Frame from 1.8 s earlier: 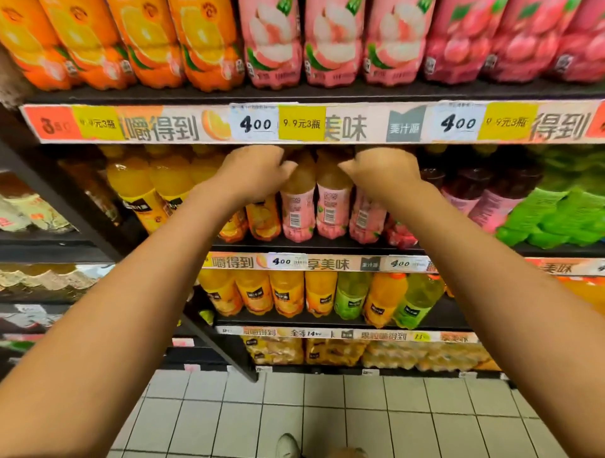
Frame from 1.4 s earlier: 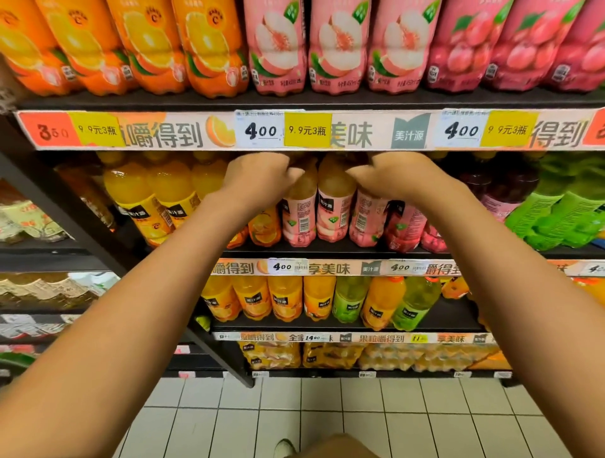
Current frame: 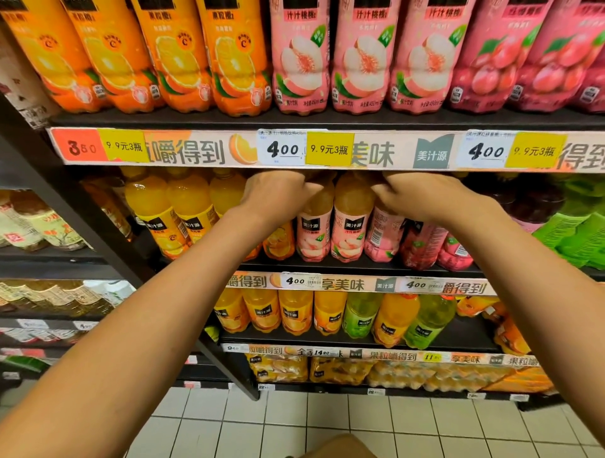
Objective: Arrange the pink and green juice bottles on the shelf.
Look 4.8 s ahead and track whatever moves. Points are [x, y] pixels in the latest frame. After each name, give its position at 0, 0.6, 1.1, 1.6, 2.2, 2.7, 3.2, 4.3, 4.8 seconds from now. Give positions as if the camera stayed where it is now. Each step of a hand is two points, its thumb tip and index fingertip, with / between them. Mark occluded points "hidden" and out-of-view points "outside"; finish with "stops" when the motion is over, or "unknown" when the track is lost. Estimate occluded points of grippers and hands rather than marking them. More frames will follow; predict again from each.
pink peach juice bottle: [314, 227] [314, 226] [314, 228] [316, 243] stops
pink peach juice bottle: [351, 225] [351, 225] [351, 227] [352, 238] stops
pink red-grape juice bottle: [422, 244] [422, 244] [422, 244] [422, 244] [422, 244] [437, 232] [430, 232] stops
left hand: [317, 181]/[291, 191] [326, 193]/[302, 175] [328, 194]/[311, 163] [331, 188]/[295, 190] [404, 188]/[363, 195] [409, 191]/[382, 164] [420, 193]/[389, 167] [416, 193]/[382, 176] [416, 193]/[394, 161]
right hand: [372, 184]/[375, 171] [366, 182]/[367, 152] [362, 184]/[370, 154] [381, 169]/[385, 149] [453, 185]/[474, 168] [449, 196]/[507, 201] [444, 207]/[477, 197] [447, 204]/[466, 178] [446, 204]/[469, 185]

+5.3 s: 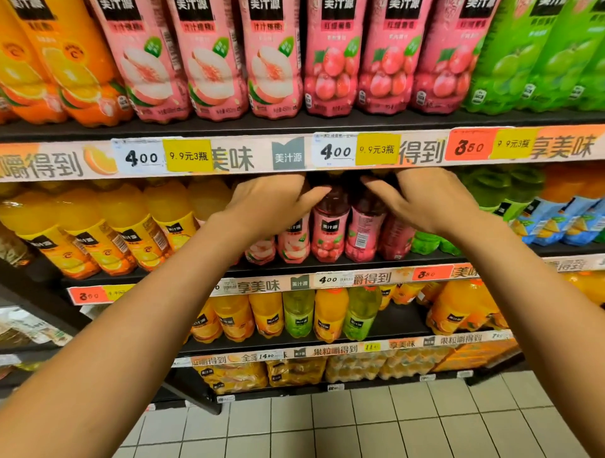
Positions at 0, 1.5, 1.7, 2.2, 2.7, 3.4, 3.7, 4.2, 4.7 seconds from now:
pink red-grape juice bottle: [397, 237] [400, 224] [401, 227] [401, 225] [402, 224] [399, 224] [401, 224] [404, 240] [404, 240]
left hand: [326, 189]/[285, 203] [392, 195]/[356, 197] [378, 196]/[353, 198] [382, 199]/[357, 193] [387, 200]/[355, 199] [388, 192]/[356, 190] [391, 191]/[358, 193] [433, 200]/[405, 190] [479, 183]/[467, 193]
right hand: [366, 179]/[369, 159] [417, 183]/[436, 188] [412, 186]/[432, 187] [415, 189]/[441, 184] [417, 190]/[436, 180] [416, 188]/[432, 176] [420, 189]/[445, 190] [511, 185]/[520, 184] [526, 187]/[540, 191]

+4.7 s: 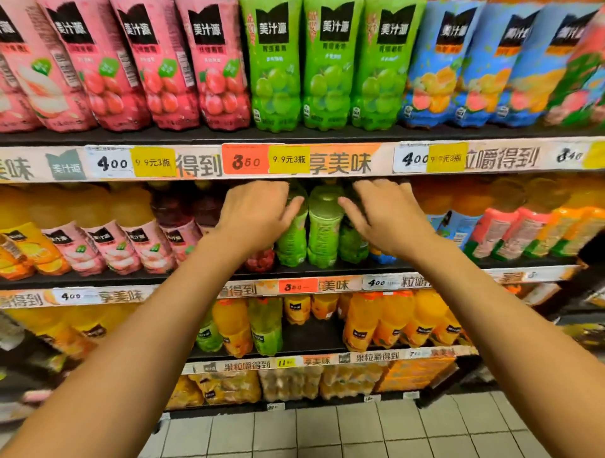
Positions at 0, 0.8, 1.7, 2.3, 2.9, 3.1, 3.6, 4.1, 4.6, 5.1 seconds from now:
green grape juice bottle: [292, 233] [292, 234] [291, 229] [291, 230] [306, 235] stops
green grape juice bottle: [324, 229] [325, 231] [324, 228] [324, 228] [340, 225] stops
green grape juice bottle: [354, 240] [354, 240] [354, 240] [354, 240] [354, 240] [354, 240] [358, 225] stops
blue-label tropical juice bottle: [382, 254] [382, 254] [382, 254] [382, 254] [382, 254] [382, 254] [389, 227] [390, 229] stops
left hand: [301, 197]/[275, 206] [298, 193]/[277, 196] [300, 198]/[288, 177] [303, 198]/[281, 184] [338, 194]/[306, 203] [363, 193]/[331, 199] [363, 194]/[347, 181] [382, 194]/[350, 187] [368, 190]/[349, 181] [386, 199]/[359, 183]
right hand: [342, 201]/[358, 205] [327, 201]/[347, 193] [320, 199]/[333, 170] [324, 198]/[339, 181] [382, 193]/[400, 198] [408, 189]/[426, 196] [397, 192]/[417, 181] [406, 198]/[425, 192] [406, 196]/[407, 166] [408, 201]/[411, 168]

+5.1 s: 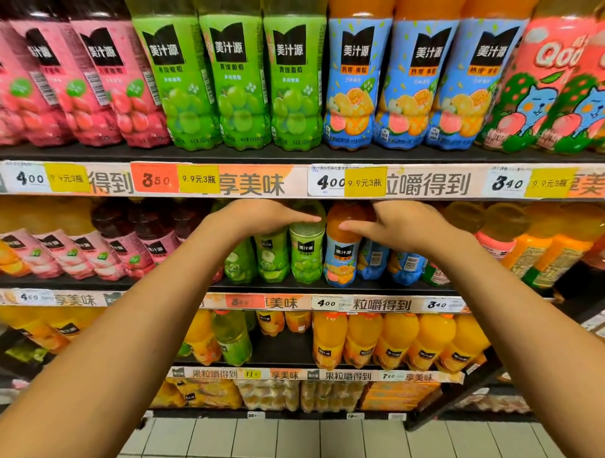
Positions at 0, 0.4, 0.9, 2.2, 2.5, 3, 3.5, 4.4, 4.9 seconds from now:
green grape juice bottle: [307, 246] [307, 246] [307, 247] [324, 266] stops
blue-label tropical juice bottle: [372, 257] [372, 257] [372, 257] [373, 244] [374, 245] [374, 245] [378, 247] [383, 247] [385, 246]
blue-label tropical juice bottle: [406, 265] [406, 265] [406, 265] [407, 248] [406, 249] [411, 252] [411, 248] [413, 248] [417, 248]
left hand: [321, 220]/[306, 200] [328, 217]/[310, 209] [318, 208]/[308, 200] [379, 211]/[363, 196] [390, 211]/[374, 186] [386, 212]/[363, 201] [409, 227]/[385, 204] [411, 221]/[397, 184] [402, 225]/[381, 179]
right hand: [343, 223]/[357, 187] [343, 223]/[357, 198] [342, 221]/[363, 202] [429, 216]/[450, 204] [425, 214]/[444, 207] [423, 223]/[439, 199] [426, 222]/[441, 201] [437, 210]/[445, 206] [427, 214]/[446, 218]

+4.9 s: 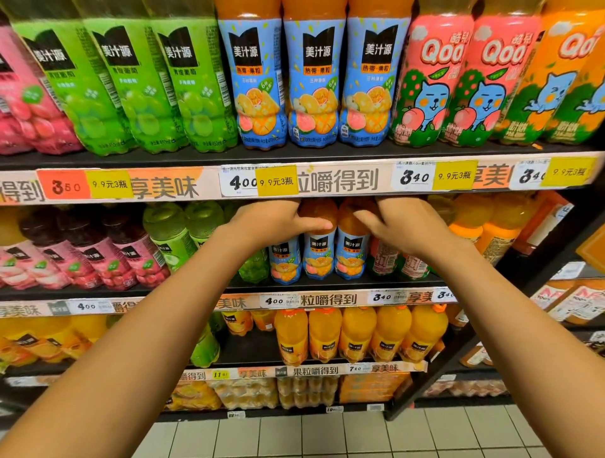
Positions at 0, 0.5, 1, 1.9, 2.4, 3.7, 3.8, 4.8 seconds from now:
blue-label tropical juice bottle: [285, 255] [285, 255] [285, 255] [283, 243] stops
blue-label tropical juice bottle: [352, 244] [350, 242] [350, 242] [342, 248] [343, 258] [352, 252] stops
left hand: [330, 221]/[314, 176] [310, 220]/[278, 221] [290, 283]/[264, 259] [296, 274]/[276, 277] [295, 273]/[277, 273] [287, 274]/[270, 268] [286, 272]/[272, 265] [369, 214]/[358, 221]
right hand: [355, 210]/[377, 213] [354, 216]/[379, 219] [338, 266]/[352, 227] [310, 214]/[335, 229] [326, 213]/[338, 227] [325, 210]/[343, 222] [337, 219]/[349, 212] [459, 232]/[471, 204]

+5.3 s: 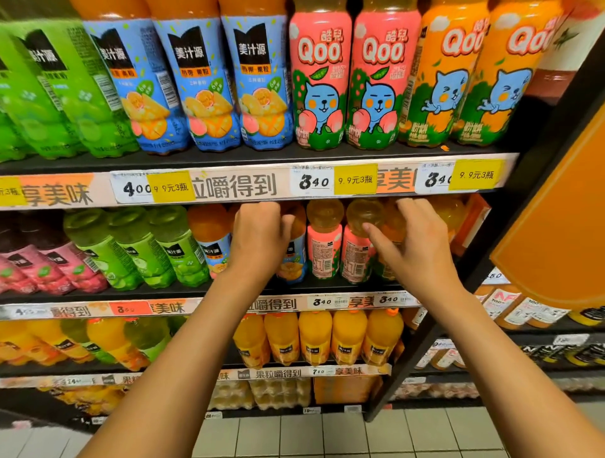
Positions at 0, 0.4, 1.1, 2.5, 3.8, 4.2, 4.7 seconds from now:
left hand: [287, 218]/[267, 230] [321, 205]/[300, 221] [319, 208]/[311, 205] [343, 213]/[316, 207] [334, 211]/[311, 221] [334, 211]/[309, 217] [328, 211]/[311, 201]
right hand: [369, 224]/[388, 217] [356, 212]/[386, 215] [350, 210]/[376, 210] [356, 209]/[375, 202] [359, 206]/[383, 212] [363, 207]/[388, 220] [359, 207]/[376, 201]

